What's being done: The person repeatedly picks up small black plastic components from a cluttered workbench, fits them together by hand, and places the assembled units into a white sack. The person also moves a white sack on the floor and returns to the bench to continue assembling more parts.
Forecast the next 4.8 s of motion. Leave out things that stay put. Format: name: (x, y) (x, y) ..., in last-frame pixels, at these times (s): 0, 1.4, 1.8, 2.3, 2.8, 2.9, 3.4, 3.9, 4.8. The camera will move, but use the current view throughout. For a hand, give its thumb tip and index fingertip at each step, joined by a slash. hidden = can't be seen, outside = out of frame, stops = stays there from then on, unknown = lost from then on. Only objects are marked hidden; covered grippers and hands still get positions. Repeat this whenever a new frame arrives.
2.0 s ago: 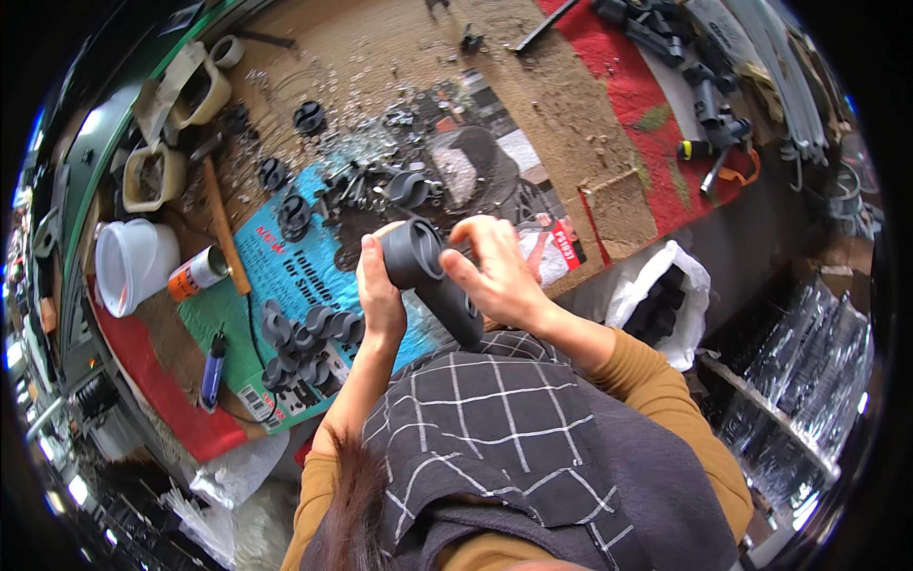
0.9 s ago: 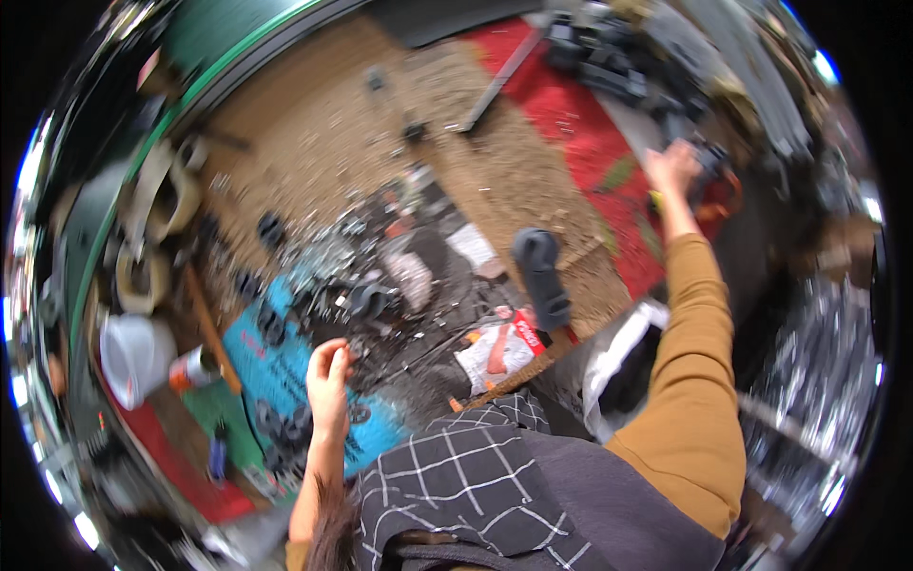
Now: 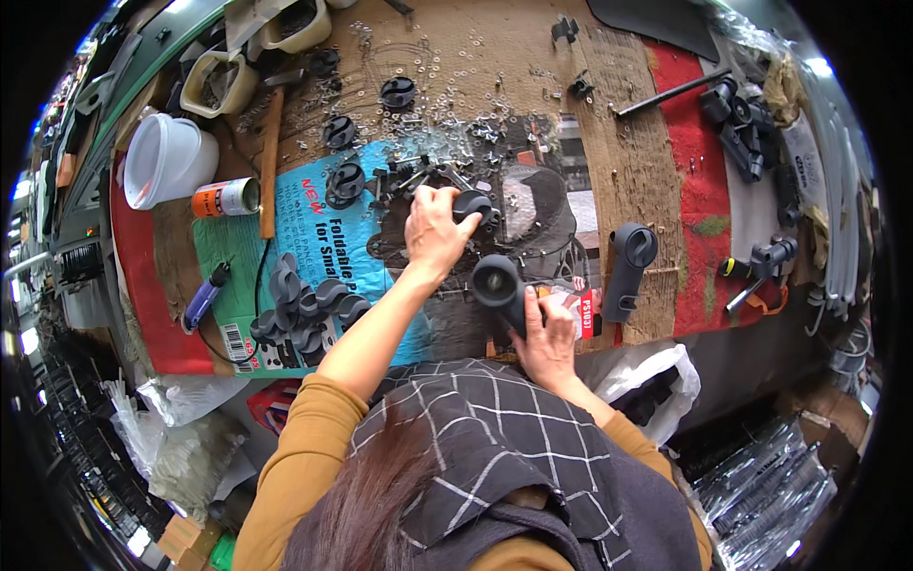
black plastic joint housing: (502, 293) (467, 308) stops
round black plastic cap: (472, 208) (401, 279) (357, 311) stops
round black plastic cap: (340, 133) (340, 133) (342, 133) (404, 200) (432, 245) (416, 249) (326, 250) stops
round black plastic cap: (398, 93) (398, 93) (398, 93) (398, 93) (398, 93) (398, 93) (396, 82) (431, 93) (411, 183)
round black plastic cap: (322, 63) (322, 63) (322, 63) (322, 63) (322, 63) (322, 63) (322, 63) (353, 66) hidden
left hand: (475, 219)/(452, 194) (389, 278)/(388, 274) (350, 150)/(341, 144) (384, 199)/(392, 203) (413, 245)/(418, 225) (396, 246)/(403, 225) (325, 198)/(330, 191) (342, 61)/(347, 58) (411, 183)/(410, 164)
right hand: (520, 329)/(540, 284) (462, 279)/(471, 281) (472, 260)/(477, 260) (451, 221)/(452, 219) (442, 231)/(443, 235) (439, 227)/(440, 232) (409, 92)/(398, 72) (434, 104)/(443, 83) (421, 212)/(431, 162)

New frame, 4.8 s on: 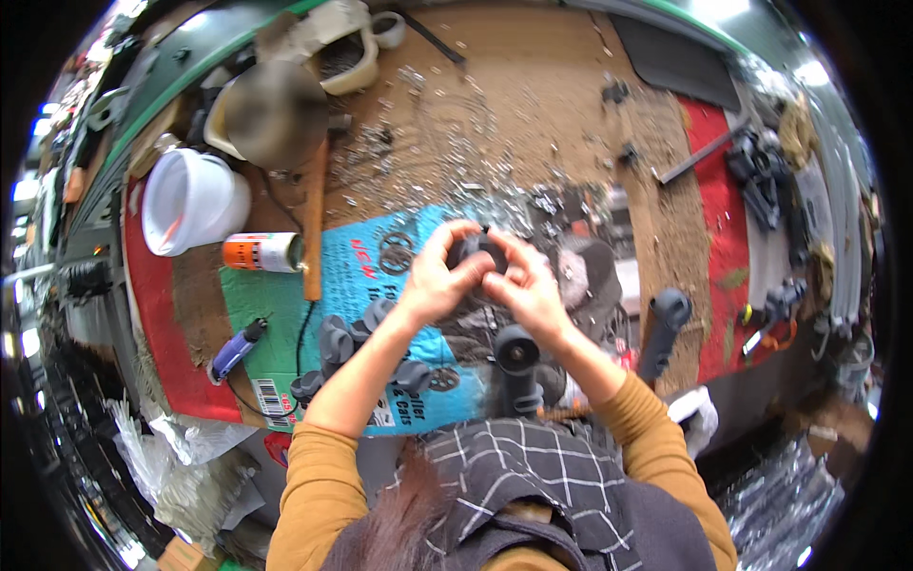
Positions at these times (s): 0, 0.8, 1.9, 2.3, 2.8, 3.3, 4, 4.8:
round black plastic cap: hidden hidden (348, 159) (421, 231) (447, 328) (401, 334) (379, 317) (379, 317)
round black plastic cap: hidden hidden (389, 20) (531, 203) (523, 323) (465, 334) (402, 343) (402, 343)
left hand: (475, 256)/(470, 234) (311, 107)/(311, 107) (327, 167)/(352, 151) (399, 204)/(427, 214) (434, 332)/(448, 295) (412, 336)/(408, 303) (320, 244)/(305, 227) (382, 425)/(314, 409)
right hand: (485, 286)/(492, 233) (448, 100)/(449, 97) (396, 13)/(401, 6) (532, 210)/(509, 218) (521, 325)/(502, 332) (448, 349)/(454, 336) (433, 326)/(422, 295) (434, 392)/(413, 334)

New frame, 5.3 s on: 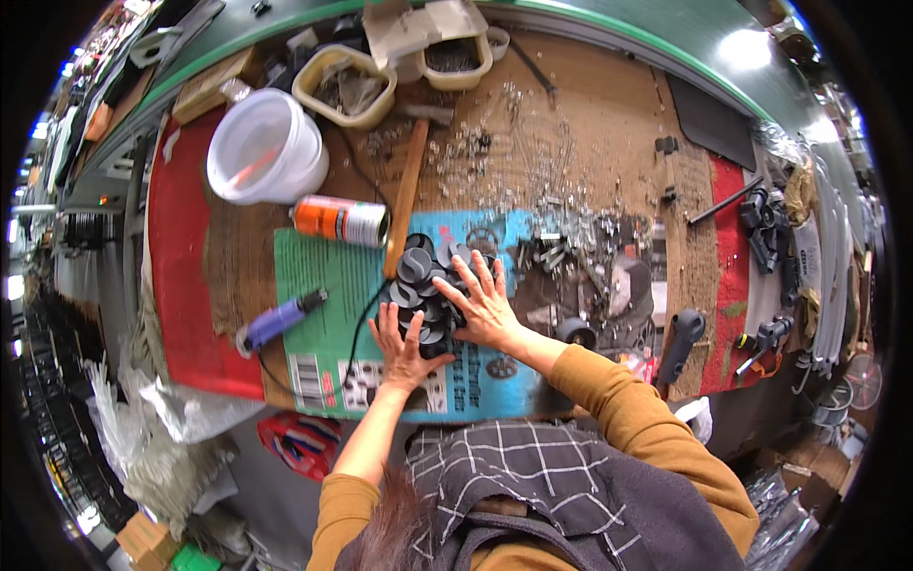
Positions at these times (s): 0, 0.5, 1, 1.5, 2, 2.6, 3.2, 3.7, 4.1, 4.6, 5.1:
bunch of black plastic caps: (432, 290) (487, 115) (511, 109) stops
white plastic sack: hidden hidden (643, 543) (643, 543) (643, 543) (566, 567) (592, 562) (578, 549) (560, 528) (558, 527) (584, 549)
bunch of black plastic caps: hidden hidden hidden hidden hidden hidden (576, 546) hidden hidden hidden (543, 533)
left hand: (450, 356)/(419, 312) (510, 169)/(499, 122) (555, 309)/(581, 277) (631, 240)/(633, 223) (655, 399)/(663, 393) (613, 524)/(619, 522) (560, 552)/(559, 564) (561, 527)/(563, 524) (553, 504)/(554, 499) (554, 504)/(552, 498) (566, 527)/(559, 523)
right hand: (455, 336)/(436, 280) (521, 143)/(520, 94) (598, 357)/(618, 342) (597, 453)/(614, 451) (527, 528)/(534, 533) (523, 549)/(518, 546) (564, 564)/(565, 563) (571, 535)/(568, 530) (561, 515)/(558, 512) (557, 513)/(553, 509) (551, 546)/(548, 540)

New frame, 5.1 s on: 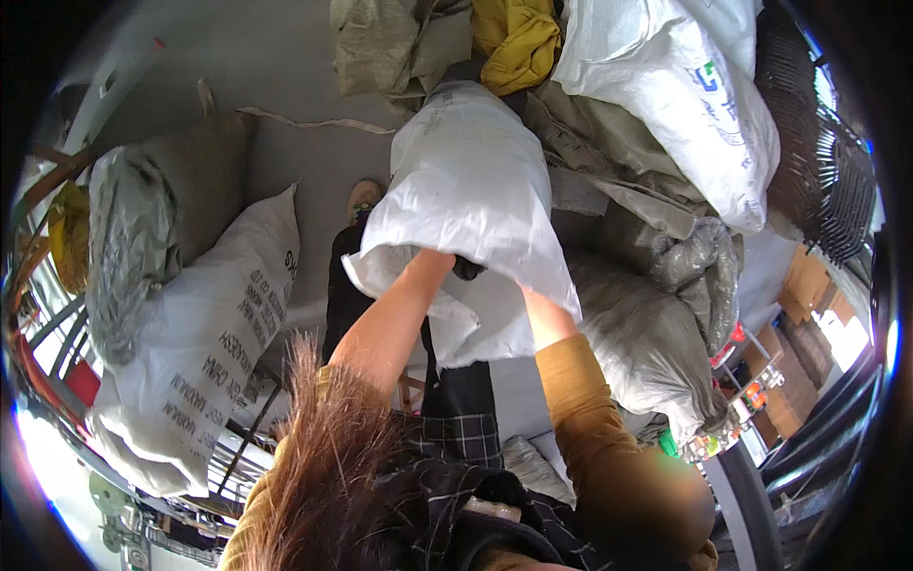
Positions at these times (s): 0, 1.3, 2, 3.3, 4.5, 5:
bunch of black plastic caps: (466, 267) (211, 543) (238, 528) (225, 523) stops
round black plastic cap: hidden hidden hidden (223, 501) (223, 516) (247, 530)
left hand: (454, 199)/(456, 201) (205, 540)/(203, 530) (242, 525)/(241, 517) (215, 511)/(214, 510) (281, 530)/(277, 525) (275, 532)/(273, 531)
right hand: (526, 210)/(518, 205) (196, 550)/(189, 532) (231, 537)/(221, 518) (199, 496)/(192, 493) (227, 523)/(224, 522) (245, 530)/(245, 526)

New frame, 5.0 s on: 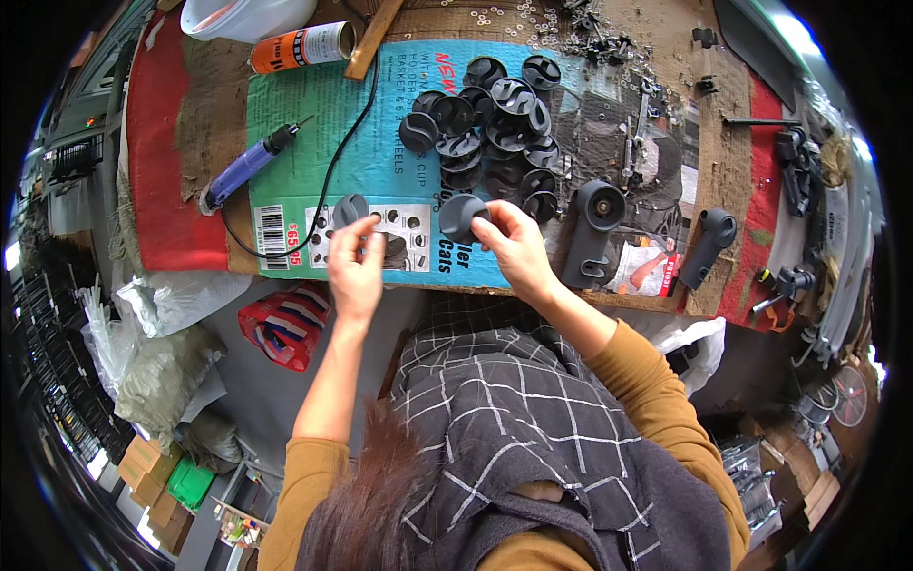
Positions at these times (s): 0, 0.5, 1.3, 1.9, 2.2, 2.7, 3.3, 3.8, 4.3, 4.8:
round black plastic cap: (462, 217) (492, 244) (370, 231) stops
round black plastic cap: (539, 206) (539, 206) (559, 257) (414, 227) (383, 233) (389, 236) stops
round black plastic cap: hidden (541, 191) (541, 191) (539, 192) (552, 213) (556, 239) (590, 201) (589, 207) stops
left hand: (377, 236)/(373, 220) (472, 246)/(474, 229) (520, 251)/(521, 228) (406, 227)/(399, 219) (371, 234)/(360, 220) (543, 232)/(537, 224) (577, 207)/(571, 178) (575, 213)/(570, 183) (577, 221)/(568, 188) (578, 226)/(569, 193)
right hand: (471, 221)/(470, 222) (526, 262)/(533, 262) (537, 270)/(553, 240) (527, 220)/(543, 197) (544, 224)/(549, 201) (561, 247)/(563, 245) (595, 211)/(596, 195) (592, 215)/(597, 200) (592, 216)/(593, 204) (593, 218)/(590, 205)

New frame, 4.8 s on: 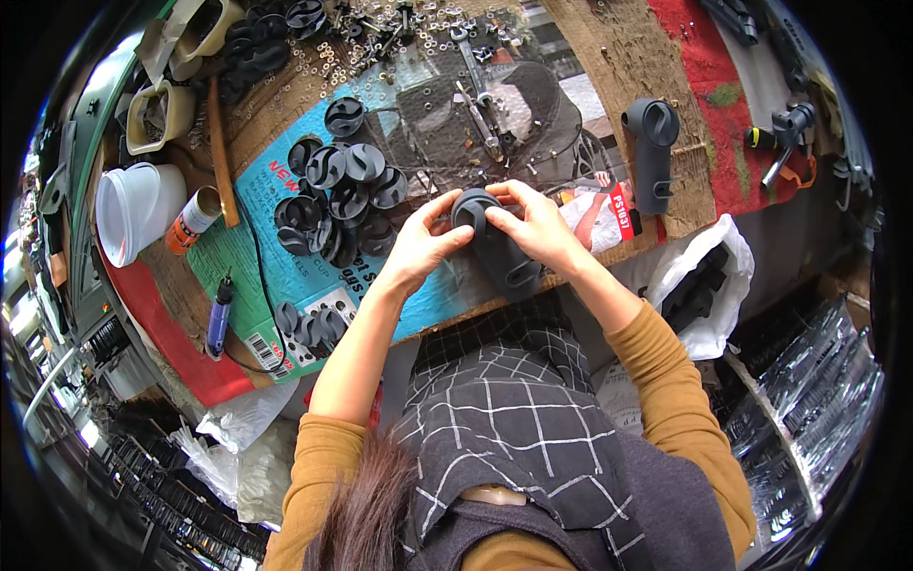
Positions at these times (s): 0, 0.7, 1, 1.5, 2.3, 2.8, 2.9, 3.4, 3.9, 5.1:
black plastic joint housing: (652, 154) (652, 154) (652, 154) (652, 154) (652, 154) (652, 154) (652, 154) (652, 154) (641, 137) hidden
black plastic joint housing: (494, 243) (493, 246) (495, 248) (489, 339) (465, 352) (492, 347) (492, 341) (518, 281) (577, 234) hidden
round black plastic cap: (475, 211) (475, 214) (478, 218) (502, 327) (471, 316) (497, 311) (500, 307) (521, 248) (576, 185) hidden
left hand: (473, 230)/(461, 194) (471, 237)/(461, 199) (475, 236)/(459, 193) (499, 362)/(471, 273) (415, 357)/(425, 254) (412, 262)/(462, 247) (422, 251)/(475, 248) (446, 193)/(490, 201) (581, 223)/(526, 147) (628, 300)/(626, 292)
right hand: (488, 210)/(487, 194) (488, 215)/(489, 197) (489, 207)/(491, 196) (494, 315)/(510, 312) (464, 392)/(478, 299) (492, 307)/(513, 293) (492, 302)/(508, 295) (501, 330)/(556, 243) (625, 168)/(643, 146) (766, 167)/(776, 173)

